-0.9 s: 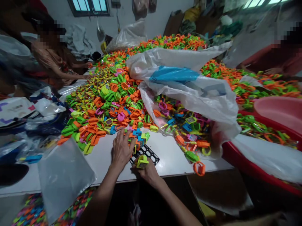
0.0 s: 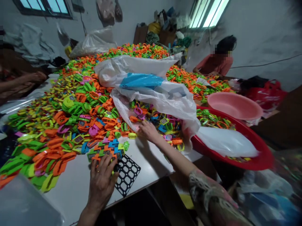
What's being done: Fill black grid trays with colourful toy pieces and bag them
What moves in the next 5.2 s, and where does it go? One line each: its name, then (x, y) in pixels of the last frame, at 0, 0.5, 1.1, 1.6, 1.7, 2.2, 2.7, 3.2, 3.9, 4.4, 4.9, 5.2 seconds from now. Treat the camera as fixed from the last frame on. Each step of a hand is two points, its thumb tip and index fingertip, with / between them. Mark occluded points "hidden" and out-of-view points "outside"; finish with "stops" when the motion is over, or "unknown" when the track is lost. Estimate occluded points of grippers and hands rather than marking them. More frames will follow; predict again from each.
blue toy watch pen: hidden (139, 152) (128, 165) (114, 171) (115, 170) hidden hidden hidden hidden hidden hidden hidden
green toy watch pen: hidden hidden hidden hidden hidden hidden (126, 160) (126, 160) (120, 164) hidden hidden hidden
orange toy watch pen: hidden hidden hidden hidden hidden hidden hidden hidden hidden (162, 146) (146, 154) (142, 153)
black grid tray: (121, 169) (121, 169) (117, 176) (122, 171) (123, 170) (121, 172) (118, 176) (115, 175) (118, 178) (124, 177) stops
left hand: (117, 172)/(117, 161) (112, 164)/(117, 155) (112, 165)/(116, 158) (118, 168)/(118, 159) (120, 168)/(119, 159) (118, 164)/(118, 156) (117, 159)/(120, 154) (124, 165)/(119, 154) (121, 165)/(119, 157) (120, 164)/(119, 158) (126, 164)/(125, 152) (124, 165)/(123, 153)
right hand: (143, 129)/(141, 130) (146, 159)/(145, 159) (120, 176)/(119, 174) (117, 177)/(114, 171) (117, 176)/(114, 169) (150, 132)/(147, 131) (127, 169)/(130, 163) (123, 169)/(122, 168) (120, 170)/(118, 166) (146, 147)/(142, 142) (144, 165)/(141, 163) (136, 161)/(138, 161)

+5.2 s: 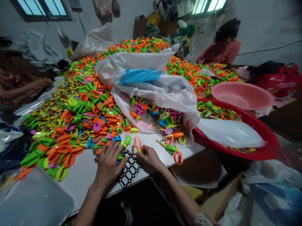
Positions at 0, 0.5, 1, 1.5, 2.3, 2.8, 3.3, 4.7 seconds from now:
orange toy watch pen: (137, 144) (129, 156) (111, 160) stops
green toy watch pen: (171, 149) (171, 149) (171, 149) (141, 140) (139, 140) (135, 148) (130, 158) (118, 155)
orange toy watch pen: (178, 158) (178, 158) (178, 158) (141, 149) (133, 146) (136, 148) stops
black grid tray: (124, 166) (120, 169) (116, 170) (116, 170) (116, 170) (116, 170) (116, 170) (106, 176)
left hand: (124, 157)/(123, 146) (127, 159)/(126, 148) (124, 159)/(122, 150) (120, 167)/(120, 158) (123, 160)/(122, 149) (122, 160)/(120, 151) (121, 163)/(120, 154) (115, 160)/(117, 148)
right hand: (137, 153)/(138, 154) (130, 161)/(126, 159) (158, 158)/(156, 150) (143, 147)/(142, 139) (141, 154)/(141, 154) (137, 134)/(135, 134) (143, 162)/(138, 162) (120, 162)/(118, 160)

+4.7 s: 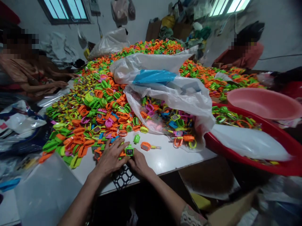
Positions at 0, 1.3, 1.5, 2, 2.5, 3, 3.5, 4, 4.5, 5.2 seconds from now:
green toy watch pen: (129, 151) (130, 145) (129, 135) (137, 192) (130, 179) (127, 180) (126, 179) (129, 179) (141, 190) (137, 181)
left hand: (127, 155)/(130, 144) (131, 151)/(129, 146) (129, 137)/(129, 136) (137, 188)/(134, 196) (132, 177)/(130, 183) (129, 178)/(127, 179) (130, 178)/(127, 178) (132, 177)/(130, 182) (145, 196)/(145, 187) (142, 189)/(140, 181)
right hand: (130, 158)/(129, 156) (131, 153)/(130, 149) (131, 145)/(130, 141) (131, 164)/(128, 157) (134, 162)/(132, 158) (139, 158)/(136, 155) (131, 158)/(128, 157) (133, 138)/(132, 136) (137, 135)/(136, 134) (137, 145)/(136, 146)

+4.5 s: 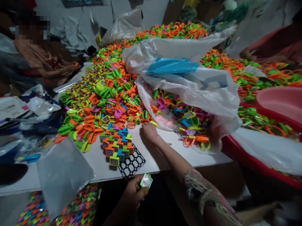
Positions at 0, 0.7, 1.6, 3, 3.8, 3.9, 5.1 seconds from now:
green toy watch pen: (146, 182) (143, 173) (153, 163) (154, 168) (157, 174) (158, 172) (155, 171)
left hand: (149, 188)/(149, 179) (147, 182)/(145, 173) (157, 169)/(153, 163) (155, 173)/(157, 167) (155, 173)/(157, 181) (155, 171)/(157, 179) (154, 174)/(159, 176)
right hand: (145, 128)/(144, 127) (145, 138)/(144, 139) (159, 162)/(157, 158) (159, 171)/(156, 170) (159, 171)/(162, 178) (158, 168)/(161, 175) (156, 166)/(157, 174)

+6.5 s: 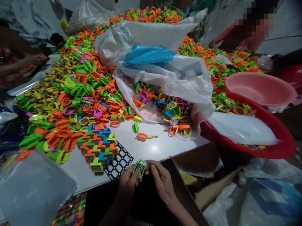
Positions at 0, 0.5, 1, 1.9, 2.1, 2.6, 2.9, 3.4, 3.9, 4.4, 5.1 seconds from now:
green toy watch pen: (139, 169) (141, 165) (140, 166) (145, 170) (144, 173) (140, 169) (140, 149) (115, 141) (112, 141) (109, 140) (109, 140)
orange toy watch pen: (142, 137) (142, 137) (142, 137) (142, 137) (142, 137) (142, 137) (142, 137) (142, 137) (138, 136) (114, 165) hidden
black grid tray: (111, 157) (111, 157) (111, 157) (111, 157) (111, 157) (111, 157) (111, 157) (109, 159) (118, 148) (117, 149) (107, 158)
left hand: (140, 167)/(142, 171) (144, 169)/(144, 174) (141, 169)/(143, 175) (143, 172)/(147, 174) (145, 174)/(148, 176) (144, 170)/(145, 164) (129, 160)/(122, 144) (119, 147)/(122, 135) (125, 134)/(125, 125) (109, 143)/(111, 132) (114, 154)/(116, 142)
right hand: (151, 166)/(144, 163) (148, 172)/(143, 160) (145, 174)/(140, 163) (147, 168)/(149, 174) (147, 169)/(149, 175) (144, 167)/(146, 167) (129, 155)/(128, 154) (120, 149)/(118, 146) (136, 148)/(138, 148) (118, 165)/(115, 163) (170, 100)/(169, 100)

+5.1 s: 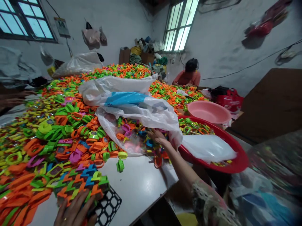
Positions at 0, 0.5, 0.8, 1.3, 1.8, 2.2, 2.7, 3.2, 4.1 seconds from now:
yellow toy watch pen: hidden hidden (118, 160) (102, 188) (117, 180) (88, 215) (76, 219) (76, 224) outside
black grid tray: (98, 204) (98, 204) (98, 204) (98, 204) (98, 204) outside outside (73, 224) outside
right hand: (149, 130)/(149, 130) (122, 147)/(121, 145) (128, 151)/(126, 151) (109, 192)/(109, 193) (105, 203)/(109, 198) outside outside/(78, 221) outside (143, 180)/(145, 174)

